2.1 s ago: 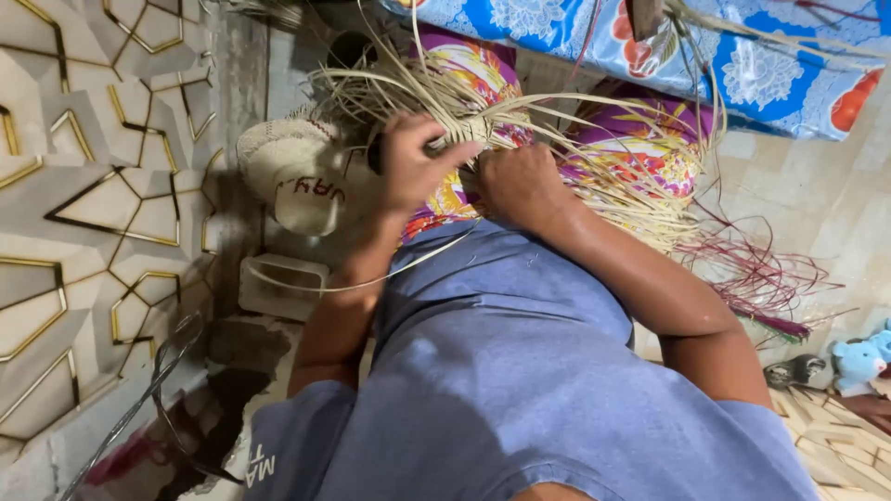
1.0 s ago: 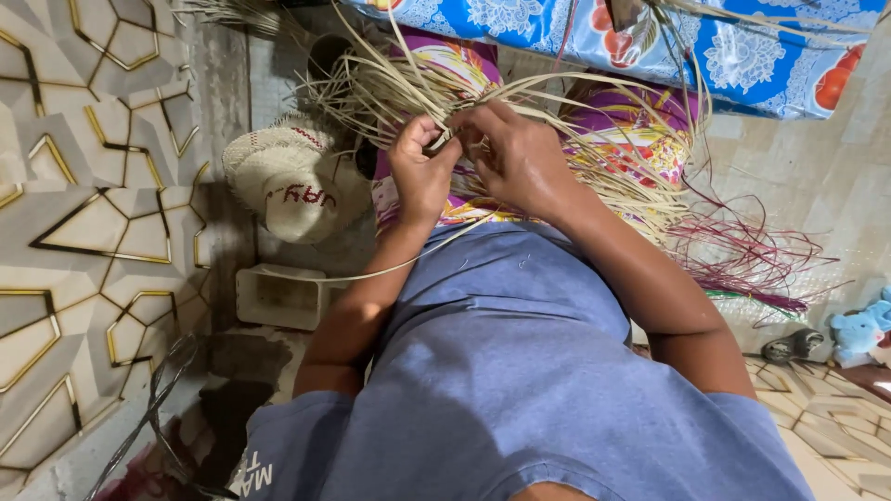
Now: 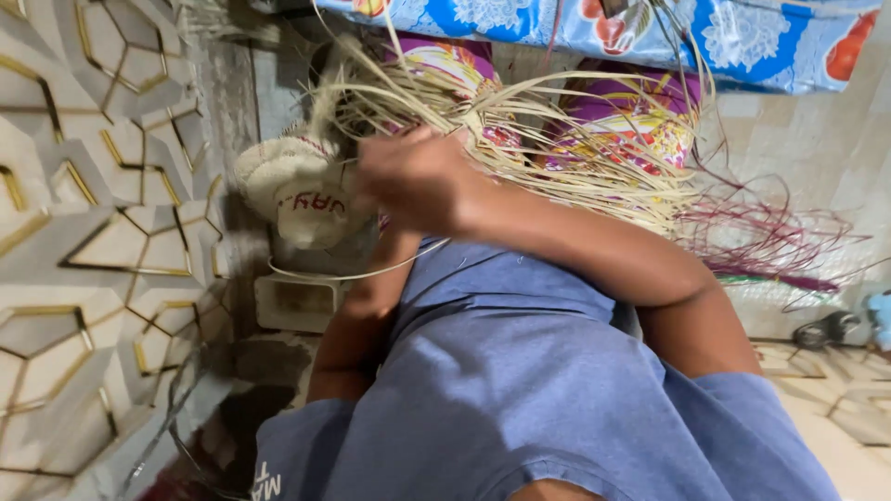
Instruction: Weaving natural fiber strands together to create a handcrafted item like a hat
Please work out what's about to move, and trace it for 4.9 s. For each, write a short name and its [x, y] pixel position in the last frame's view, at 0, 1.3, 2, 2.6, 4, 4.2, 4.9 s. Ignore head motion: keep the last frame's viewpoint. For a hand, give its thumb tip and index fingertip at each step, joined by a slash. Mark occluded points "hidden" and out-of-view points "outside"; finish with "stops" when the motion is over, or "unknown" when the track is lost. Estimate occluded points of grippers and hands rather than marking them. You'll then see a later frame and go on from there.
partly woven bundle of pale fiber strands: [466, 122] [467, 127] [453, 124] [441, 134] [426, 134] [434, 133] [447, 135]
left hand: [448, 139]/[442, 155] [468, 134]/[457, 125] [434, 141]/[452, 141] [424, 136]/[416, 136] [417, 151]/[415, 166] [421, 155]/[428, 153] [431, 152]/[433, 153]
right hand: [375, 193]/[379, 194] [351, 218]/[333, 221] [447, 156]/[477, 161] [449, 160]/[465, 162] [411, 136]/[413, 137] [424, 163]/[444, 161] [452, 180]/[457, 169]

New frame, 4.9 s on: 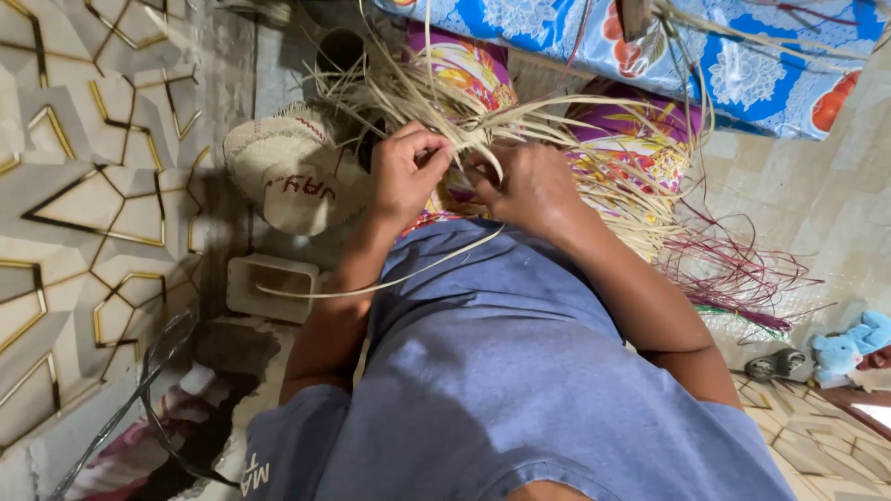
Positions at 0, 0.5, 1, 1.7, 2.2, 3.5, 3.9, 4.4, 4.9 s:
left hand: [451, 151]/[453, 153] [454, 154]/[455, 152] [455, 156]/[456, 155] [453, 160]/[455, 158] [456, 155]/[459, 161] [472, 150]/[468, 149] [456, 152]/[447, 159] stops
right hand: [471, 181]/[476, 171] [475, 169]/[484, 166] [483, 169]/[500, 176] [451, 156]/[466, 153] [435, 151]/[441, 156] [466, 200]/[494, 201] [488, 173]/[523, 177] [479, 174]/[496, 173] [450, 150]/[459, 143]

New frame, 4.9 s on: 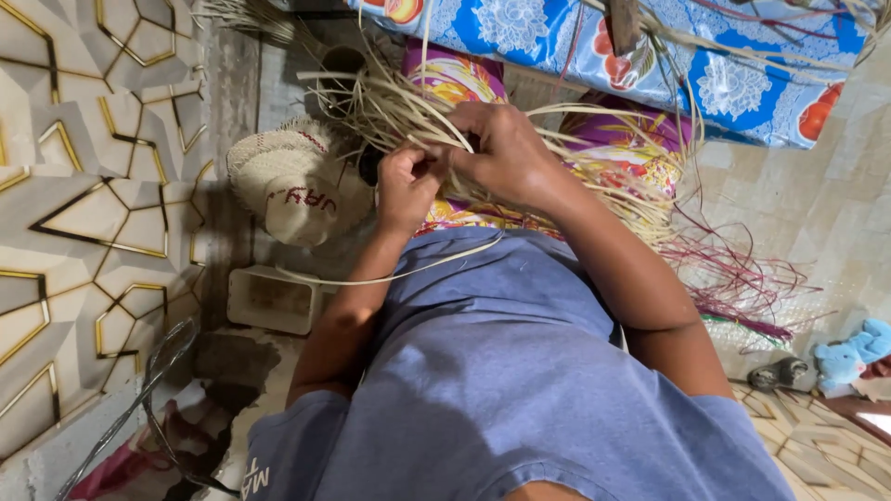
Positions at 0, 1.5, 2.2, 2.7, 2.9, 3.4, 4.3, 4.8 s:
left hand: [452, 161]/[452, 167] [454, 165]/[451, 170] [453, 159]/[442, 170] [467, 157]/[459, 171] [457, 163]/[452, 171] [459, 159]/[452, 171] [456, 161]/[454, 169] [465, 163]/[466, 156]
right hand: [445, 157]/[455, 150] [466, 186]/[487, 186] [466, 195]/[476, 205] [481, 181]/[501, 189] [475, 177]/[482, 182] [464, 153]/[466, 153] [450, 141]/[464, 140] [468, 163]/[478, 150]

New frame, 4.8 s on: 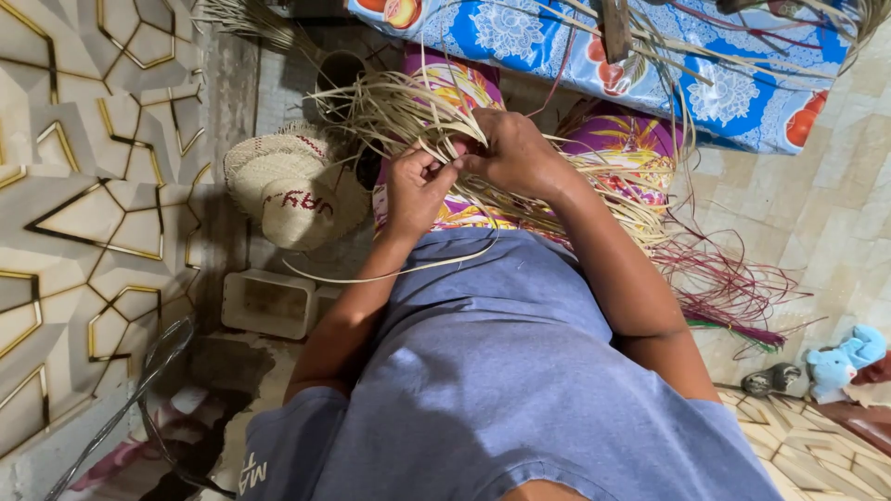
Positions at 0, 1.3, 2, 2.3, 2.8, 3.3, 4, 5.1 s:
left hand: [462, 165]/[463, 159] [460, 159]/[466, 156] [457, 165]/[455, 167] [454, 167]/[451, 172] [457, 167]/[455, 172] [457, 171]/[452, 179] [457, 165]/[454, 171] [459, 162]/[456, 164]
right hand: [465, 165]/[475, 153] [456, 161]/[466, 154] [461, 161]/[471, 154] [459, 160]/[469, 149] [460, 152]/[467, 151] [452, 151]/[465, 165] [456, 143]/[466, 147] [708, 232]/[692, 234]

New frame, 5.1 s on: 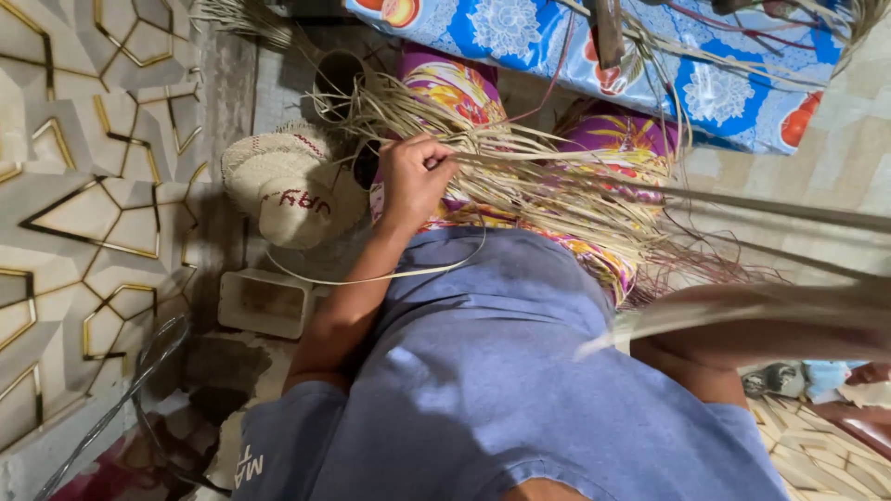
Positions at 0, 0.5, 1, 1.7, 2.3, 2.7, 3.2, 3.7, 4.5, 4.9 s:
partly woven bundle of pale fiber strands: [468, 143] [466, 152] [461, 164] [463, 156] [466, 151] [459, 151] [457, 157] [471, 159] [448, 157] [454, 162]
left hand: [458, 165]/[454, 166] [465, 150]/[454, 143] [332, 16]/[358, 41] [462, 166]/[445, 178] [466, 157]/[416, 185] [456, 166]/[451, 155] [448, 162]/[445, 172] [464, 165]/[460, 169] [413, 180]/[406, 176] [438, 172]/[434, 171]
right hand: [704, 235]/[688, 237] [456, 207]/[486, 204] [462, 218]/[476, 217] [482, 242]/[493, 236] [661, 248]/[668, 248] [464, 179]/[447, 143] [422, 164]/[420, 160] [505, 232]/[491, 236] [454, 184]/[470, 183] [455, 189]/[470, 193]

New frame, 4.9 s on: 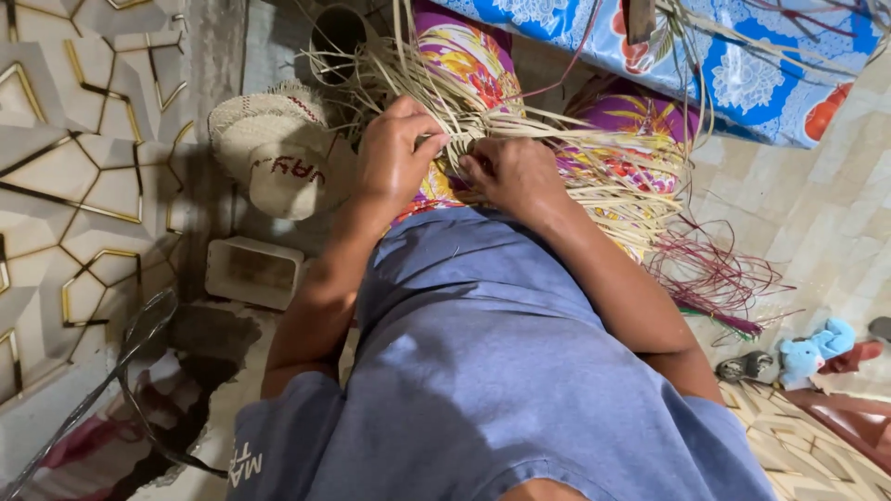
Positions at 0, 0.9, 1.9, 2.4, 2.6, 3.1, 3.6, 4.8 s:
left hand: [448, 141]/[443, 140] [432, 155]/[431, 159] [443, 159]/[446, 156] [454, 153]/[449, 151] [458, 156]/[454, 157] [458, 158]/[455, 158] [456, 163]/[455, 162] [463, 168]/[465, 165]
right hand: [465, 161]/[480, 167] [462, 164]/[472, 164] [446, 190]/[448, 185] [473, 167]/[480, 176] [472, 176]/[484, 168] [470, 180]/[480, 173] [490, 147]/[501, 156] [460, 156]/[463, 143]

